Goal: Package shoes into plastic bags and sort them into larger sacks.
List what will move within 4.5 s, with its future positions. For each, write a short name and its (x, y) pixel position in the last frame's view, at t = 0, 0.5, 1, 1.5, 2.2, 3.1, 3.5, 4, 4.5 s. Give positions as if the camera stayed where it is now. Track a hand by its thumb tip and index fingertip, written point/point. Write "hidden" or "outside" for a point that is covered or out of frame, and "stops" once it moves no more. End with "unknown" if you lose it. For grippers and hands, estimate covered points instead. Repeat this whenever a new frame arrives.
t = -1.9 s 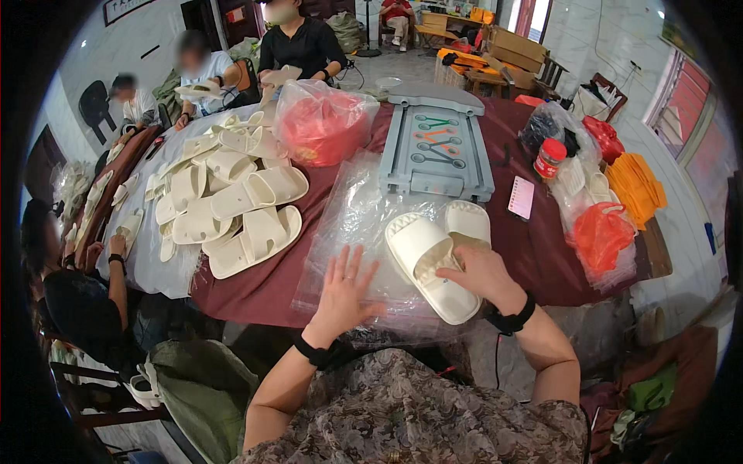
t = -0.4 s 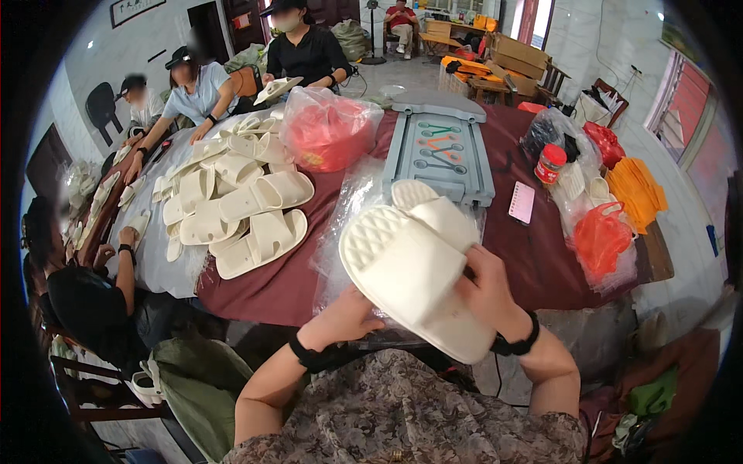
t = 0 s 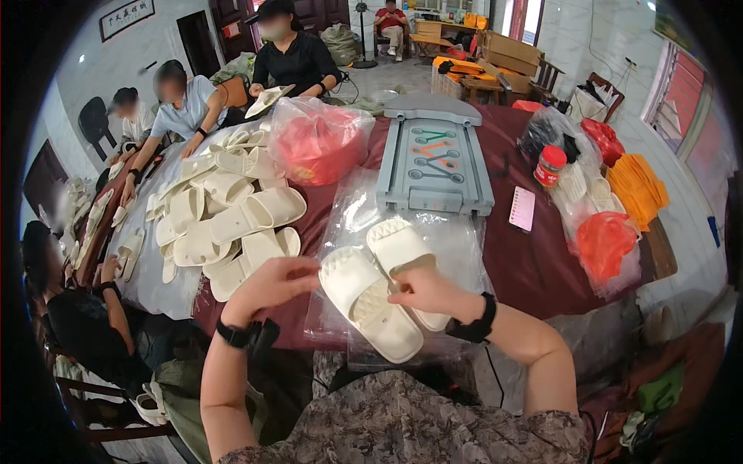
stack of clear plastic bags: (395, 269) (395, 269) (395, 269) (395, 269) (397, 205) (409, 232) stops
left hand: (319, 288)/(319, 275) (369, 198)/(356, 190) (383, 208)/(381, 185) (363, 192)/(337, 174) (362, 210)/(340, 210) (381, 220)/(371, 214) (378, 219)/(370, 215) (366, 196)/(360, 203) (359, 197)/(355, 200)
right hand: (392, 297)/(404, 289) (476, 184)/(489, 193) (480, 192)/(488, 203) (479, 186)/(486, 202) (480, 182)/(475, 196) (488, 166)/(479, 173) (491, 165)/(480, 172) (490, 162)/(478, 168) (486, 170)/(477, 178)

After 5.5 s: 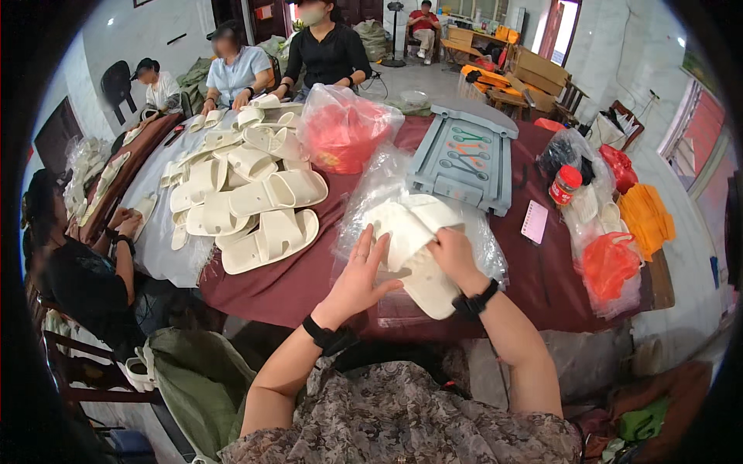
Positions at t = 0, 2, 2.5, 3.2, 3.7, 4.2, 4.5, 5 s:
pair of cream slippers: (420, 249) (469, 303) (449, 326) (431, 320) (435, 324) (453, 329) (447, 327) (456, 297)
clear plastic bag: hidden hidden (422, 241) (421, 239) (420, 242) (422, 248) (424, 251) (437, 252)
left hand: (399, 285)/(388, 236) (400, 295)/(403, 268) (384, 276)/(389, 264) (385, 247)/(388, 248) (419, 292)/(428, 277) (416, 270)/(425, 266) (420, 281)/(434, 266) (444, 299)/(460, 277)
right hand: (426, 242)/(434, 241) (478, 309)/(483, 306) (459, 335)/(461, 326) (442, 331)/(450, 321) (453, 334)/(451, 317) (466, 341)/(469, 335) (455, 339)/(459, 333) (460, 300)/(467, 298)

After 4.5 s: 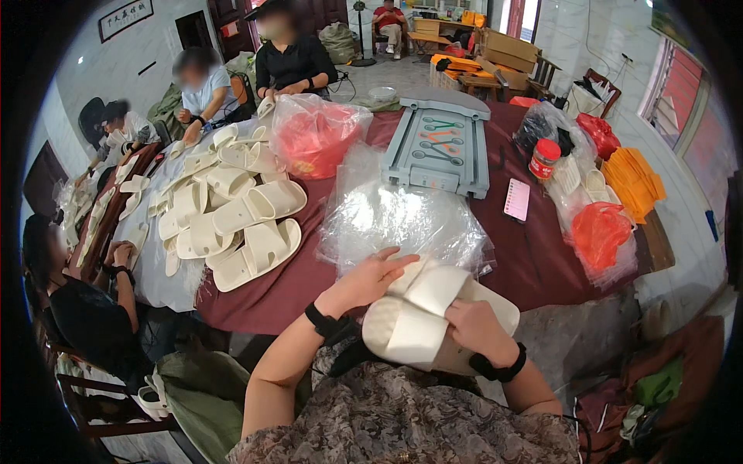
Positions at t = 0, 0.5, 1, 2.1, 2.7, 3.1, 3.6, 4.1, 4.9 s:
pair of cream slippers: (437, 316) (443, 285) (394, 249) (391, 236) (389, 233) (370, 247) (367, 250) (373, 255) (264, 297)
clear plastic bag: (404, 244) (415, 243) (402, 242) (386, 234) (391, 241) (374, 261) (375, 264) (375, 268) (269, 307)
left hand: (403, 274)/(416, 257) (428, 289)/(441, 264) (420, 304)/(430, 270) (366, 288)/(365, 266) (364, 309)/(347, 277) (349, 335)/(338, 301) (305, 301)/(304, 283) (353, 308)/(350, 295) (279, 337)/(258, 304)
right hand: (448, 327)/(451, 321) (448, 288)/(455, 285) (401, 248)/(410, 249) (407, 225)/(413, 235) (396, 218)/(408, 224) (363, 234)/(376, 235) (395, 368)/(376, 350) (410, 278)/(424, 253) (386, 331)/(366, 308)

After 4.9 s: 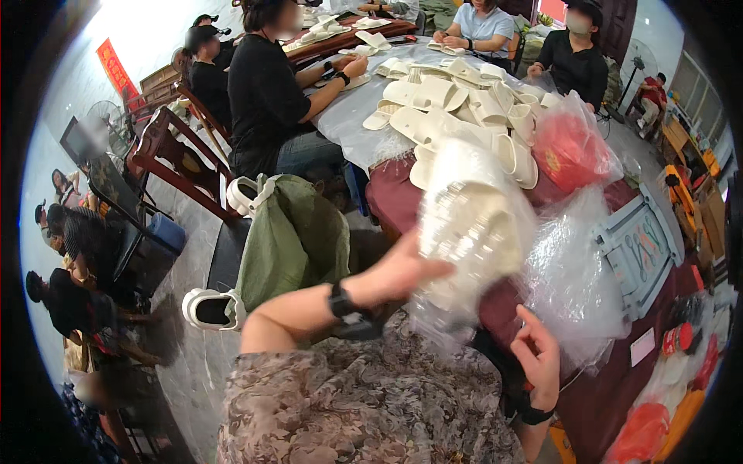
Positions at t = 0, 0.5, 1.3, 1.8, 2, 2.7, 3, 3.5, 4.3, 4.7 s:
pair of cream slippers: (470, 226) (308, 222) hidden hidden hidden hidden hidden hidden hidden hidden
clear plastic bag: (467, 238) (307, 239) hidden hidden hidden hidden hidden hidden hidden hidden
stack of clear plastic bags: (571, 278) (571, 278) (571, 278) (571, 278) (571, 278) (567, 284) (565, 280) (562, 287) (562, 303) (562, 304)
green woven sack: (293, 241) (293, 241) (307, 261) (311, 254) (348, 259) (309, 239) stops
left hand: (454, 268)/(458, 226) (300, 233)/(293, 226) (355, 276)/(348, 265) (323, 247)/(324, 244) (368, 242)/(366, 242) (558, 227)/(546, 201) (559, 232)/(544, 200) (555, 239)/(548, 224) (547, 260)/(547, 250) (545, 257)/(544, 247)
right hand: (514, 342)/(521, 312) (537, 330)/(541, 313) (526, 337)/(527, 322) (512, 335)/(515, 319) (526, 353)/(530, 335) (612, 310)/(613, 322) (594, 314)/(603, 323) (637, 306)/(644, 322) (633, 290)/(631, 310) (626, 295)/(633, 314)

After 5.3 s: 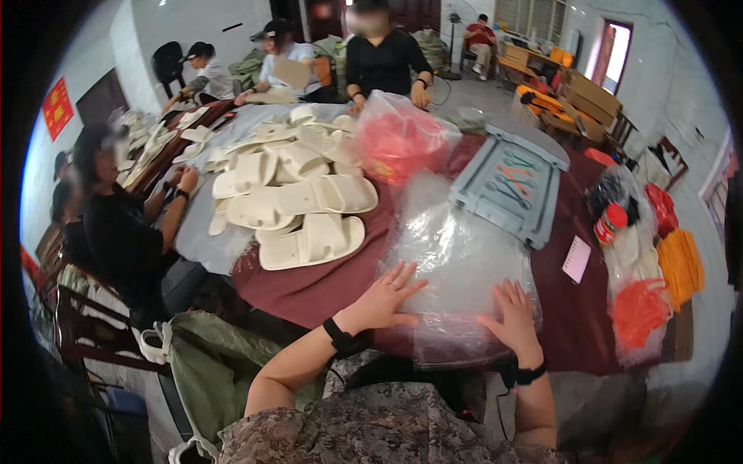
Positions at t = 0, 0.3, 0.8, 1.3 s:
pair of cream slippers: (319, 218) (319, 218) (323, 226) (365, 244)
left hand: (412, 318)/(422, 279) (335, 229)/(317, 209) (348, 228)/(339, 215) (341, 208)/(340, 215)
right hand: (480, 321)/(495, 289) (476, 351)/(490, 319) (472, 352)/(488, 323) (466, 352)/(483, 321)

